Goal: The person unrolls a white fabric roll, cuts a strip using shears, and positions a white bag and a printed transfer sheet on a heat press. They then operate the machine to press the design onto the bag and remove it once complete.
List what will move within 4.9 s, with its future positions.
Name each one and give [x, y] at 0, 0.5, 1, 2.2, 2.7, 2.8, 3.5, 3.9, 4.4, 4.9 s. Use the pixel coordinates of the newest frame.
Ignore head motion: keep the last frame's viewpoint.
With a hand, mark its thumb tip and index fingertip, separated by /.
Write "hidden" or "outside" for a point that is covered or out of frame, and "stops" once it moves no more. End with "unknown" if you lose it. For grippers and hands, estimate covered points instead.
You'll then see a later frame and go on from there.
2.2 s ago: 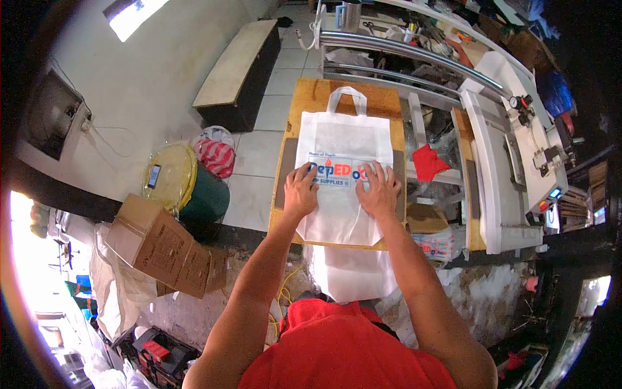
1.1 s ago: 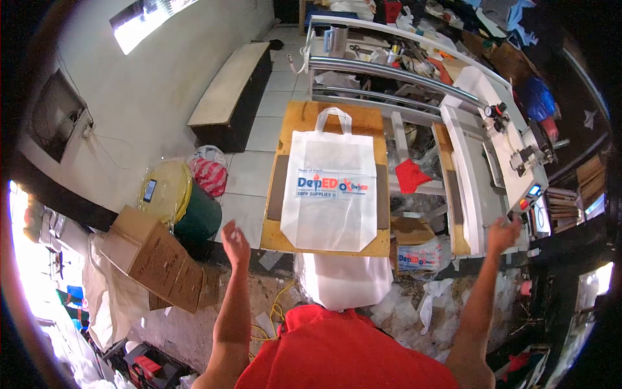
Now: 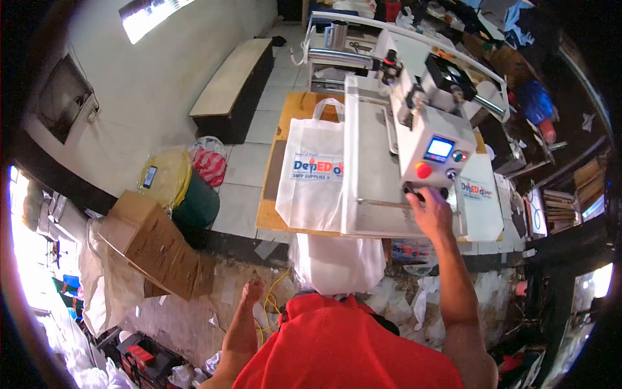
white sliding heat press head: [413, 146] [349, 141] [320, 146] stops
printed white tote bag: [479, 197] [479, 197] [479, 197] [494, 241] [476, 343] [451, 347] hidden hidden hidden hidden
left hand: [262, 280]/[261, 282] [258, 307]/[258, 310] [276, 308]/[279, 311] [379, 367]/[373, 364] outside/[401, 388] outside unknown
right hand: [410, 194]/[420, 192] [335, 191]/[349, 186] [458, 237]/[468, 219] [504, 239]/[507, 227] [488, 339]/[488, 332] [465, 337]/[463, 334] outside [404, 356]/[400, 351] [416, 343]/[414, 335] [428, 316]/[431, 311]

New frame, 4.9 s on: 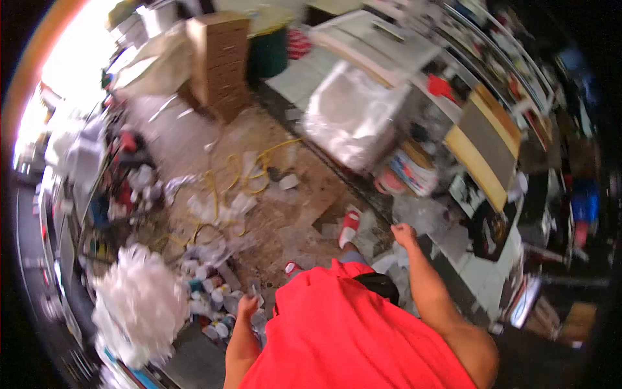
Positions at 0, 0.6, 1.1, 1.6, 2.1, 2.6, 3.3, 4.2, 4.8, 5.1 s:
white tote bag: [352, 112] [357, 101] [353, 106] [356, 109] [360, 109] [412, 148] [526, 120] [493, 145] [487, 146] [487, 147]
left hand: [259, 297]/[256, 300] [306, 260]/[299, 262] [298, 269]/[292, 270] [267, 260]/[263, 262] [260, 226]/[257, 227] [378, 112]/[373, 94] [497, 98]/[506, 91] [477, 126]/[478, 120] [486, 143]/[491, 135] [485, 143]/[494, 129]
right hand: [390, 223]/[395, 226] [377, 112]/[388, 122] [376, 117]/[386, 125] [387, 122]/[390, 127] [395, 125]/[395, 127] [466, 156]/[474, 141] [538, 153]/[540, 148] [507, 173]/[510, 168] [496, 155]/[500, 144] [498, 161]/[503, 145]

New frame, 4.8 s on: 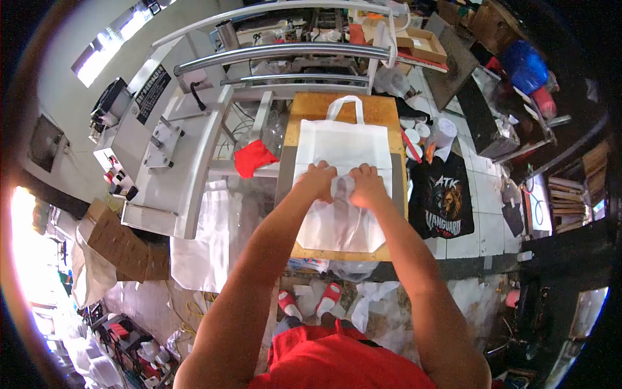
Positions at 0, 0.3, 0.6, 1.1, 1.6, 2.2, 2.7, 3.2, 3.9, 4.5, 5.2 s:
printed logo transfer sheet: hidden hidden hidden hidden hidden [300, 251] [290, 248] [279, 244] [304, 306] [343, 181] [344, 179]
left hand: [328, 196]/[333, 172] [324, 200]/[332, 159] [311, 207]/[325, 157] [309, 208]/[323, 158] [250, 255]/[248, 250] [283, 246]/[277, 235] [282, 246]/[282, 243] [274, 251]/[276, 248] [301, 292]/[308, 289] [316, 163]/[314, 153] [318, 202]/[315, 186]
right hand: [356, 193]/[355, 170] [363, 201]/[361, 164] [376, 208]/[376, 164] [377, 210]/[377, 163] [379, 208]/[375, 163] [386, 205]/[372, 161] [383, 204]/[371, 160] [378, 208]/[372, 161] [377, 207]/[376, 161] [377, 211]/[380, 168] [383, 193]/[390, 167]

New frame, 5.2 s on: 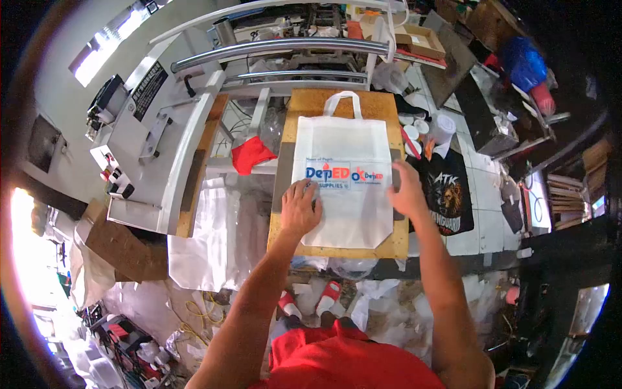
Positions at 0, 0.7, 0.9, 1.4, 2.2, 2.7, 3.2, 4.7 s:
white sliding heat press head: [146, 141] [146, 141] [146, 141] [146, 141] [148, 138] [176, 142] [245, 144] [358, 132]
left hand: [317, 198]/[314, 181] [317, 198]/[314, 181] [317, 198]/[313, 180] [285, 213]/[283, 196] [135, 194]/[127, 189] [168, 200]/[157, 195] [255, 215]/[244, 203] [173, 247]/[167, 248]
right hand: [383, 189]/[389, 162] [356, 186]/[356, 167] [356, 186]/[357, 168] [355, 187]/[353, 170] [355, 187]/[357, 169] [354, 187]/[359, 168] [314, 211]/[312, 191] [341, 204]/[359, 202]

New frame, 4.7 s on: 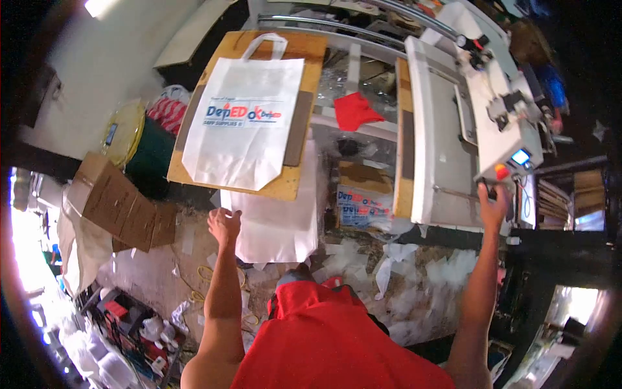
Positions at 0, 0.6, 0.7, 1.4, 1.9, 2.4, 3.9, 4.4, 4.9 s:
white tote bag: [272, 222] [296, 304] [301, 314] [246, 270] [179, 27] [245, 125] stops
left hand: [237, 211]/[228, 213] [271, 315]/[274, 287] [270, 333]/[272, 305] [161, 237]/[137, 211] [106, 45]/[93, 28] [202, 105]/[202, 96] [206, 143]/[225, 99] [202, 139]/[213, 95] [201, 144]/[215, 99]
right hand: [480, 184]/[490, 185] [381, 290]/[362, 287] [378, 312]/[359, 308] [321, 251]/[333, 234] outside [278, 108]/[283, 103] [259, 149]/[270, 105] [261, 148]/[272, 105] [265, 149]/[273, 104]

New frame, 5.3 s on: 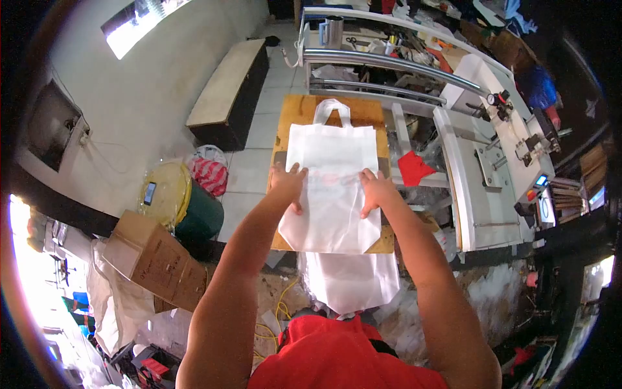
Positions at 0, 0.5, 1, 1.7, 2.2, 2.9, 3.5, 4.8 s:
printed logo transfer sheet: hidden [439, 244] [421, 242] [422, 239] [383, 246] [331, 180] stops
left hand: [297, 211]/[305, 165] [338, 218]/[359, 173] [343, 216]/[363, 174] [340, 214]/[360, 173] [342, 212]/[336, 187] [300, 170]/[295, 160] [309, 183]/[308, 172] [238, 277]/[238, 274]
right hand: [366, 215]/[363, 170] [368, 215]/[368, 176] [418, 242]/[420, 236] [427, 242]/[429, 235] [383, 232]/[388, 225] [348, 187]/[351, 172] [347, 189]/[349, 174] [512, 206]/[522, 200]

